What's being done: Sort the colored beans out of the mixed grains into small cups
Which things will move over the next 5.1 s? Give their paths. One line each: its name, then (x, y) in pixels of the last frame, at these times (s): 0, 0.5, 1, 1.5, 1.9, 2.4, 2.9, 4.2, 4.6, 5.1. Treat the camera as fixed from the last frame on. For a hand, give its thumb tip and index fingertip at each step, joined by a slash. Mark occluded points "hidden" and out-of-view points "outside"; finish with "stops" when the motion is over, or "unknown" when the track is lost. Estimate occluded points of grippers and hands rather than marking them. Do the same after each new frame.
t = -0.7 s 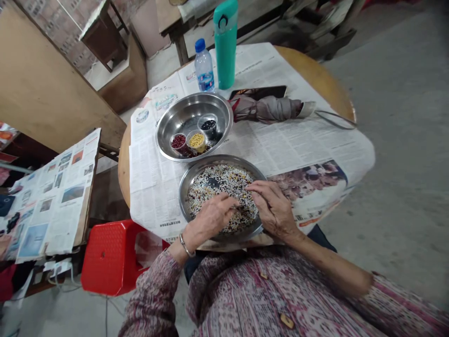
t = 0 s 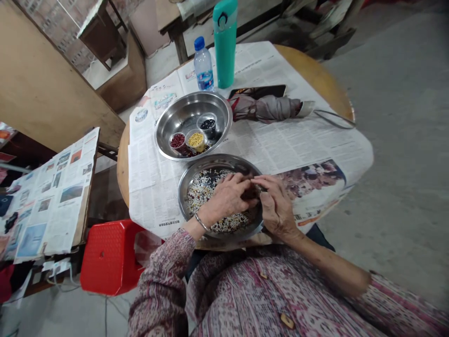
left hand: (254, 198)/(252, 189) (219, 216)/(219, 212) (223, 210)/(229, 204) (219, 197)/(207, 185) (240, 223)/(241, 198) (219, 184)/(224, 182) (236, 223)/(236, 203) (240, 217)/(248, 214) (223, 184)/(229, 181) (234, 214)/(236, 198)

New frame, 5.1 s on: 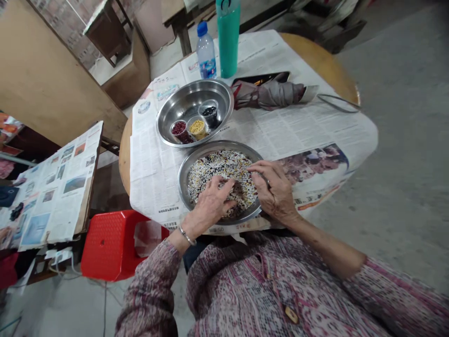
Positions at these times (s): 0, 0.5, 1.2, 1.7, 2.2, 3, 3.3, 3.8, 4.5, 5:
left hand: (233, 200)/(236, 184) (212, 172)/(206, 162) (241, 195)/(249, 192) (201, 176)/(209, 173) (223, 189)/(228, 183) (230, 197)/(234, 188) (231, 175)/(233, 164) (239, 188)/(240, 177) (237, 206)/(245, 200) (221, 184)/(218, 173)

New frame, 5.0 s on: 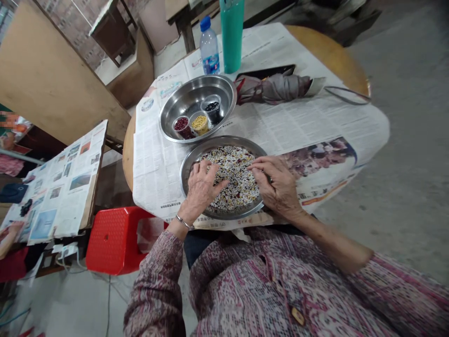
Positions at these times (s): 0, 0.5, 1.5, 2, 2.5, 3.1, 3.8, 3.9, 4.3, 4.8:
left hand: (223, 179)/(220, 168) (222, 194)/(229, 195) (247, 192)/(253, 178) (225, 165)/(226, 164) (239, 163)/(232, 150) (213, 191)/(214, 192) (203, 195)/(207, 201) (203, 195)/(207, 201) (201, 194)/(204, 196) (201, 193)/(202, 203)
right hand: (255, 170)/(246, 170) (254, 170)/(246, 170) (262, 168)/(249, 164) (259, 168)/(248, 164) (259, 168)/(248, 164) (257, 169)/(248, 166) (226, 185)/(223, 180) (222, 184)/(218, 182) (208, 193)/(204, 197) (204, 177)/(201, 177)

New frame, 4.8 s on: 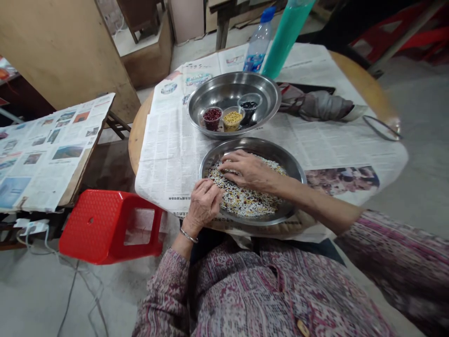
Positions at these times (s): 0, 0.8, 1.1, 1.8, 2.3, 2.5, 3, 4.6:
right hand: (224, 174)/(218, 174) (243, 193)/(234, 195) (224, 173)/(218, 172) (249, 172)/(240, 168) (245, 174)/(240, 175) (255, 179)/(251, 174) (234, 183)/(228, 184) (257, 183)/(257, 184)

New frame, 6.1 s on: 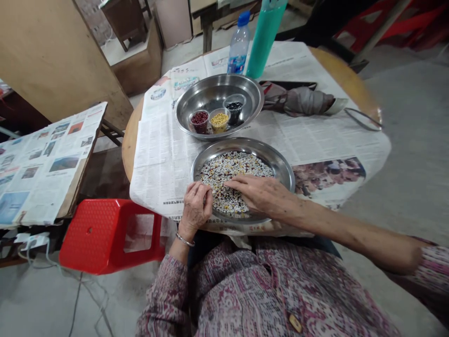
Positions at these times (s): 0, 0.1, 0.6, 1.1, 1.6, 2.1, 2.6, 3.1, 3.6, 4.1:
right hand: (243, 194)/(226, 191) (239, 200)/(227, 203) (230, 181)/(226, 182) (233, 184)/(223, 185) (226, 181)/(223, 179) (242, 189)/(233, 193) (232, 161)/(228, 165) (198, 118)/(197, 119) (196, 118)/(194, 121) (195, 118)/(194, 121)

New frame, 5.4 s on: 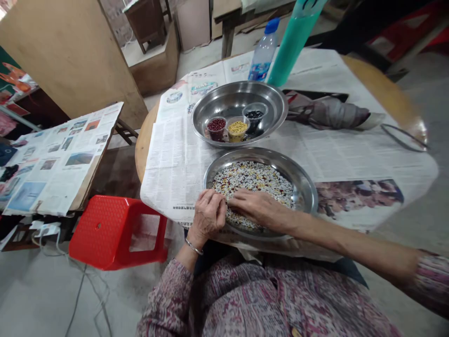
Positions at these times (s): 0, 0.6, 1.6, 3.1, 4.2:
right hand: (235, 204)/(233, 209) (232, 204)/(232, 206) (257, 206)/(251, 212) (239, 184)/(236, 184) (250, 208)/(243, 204)

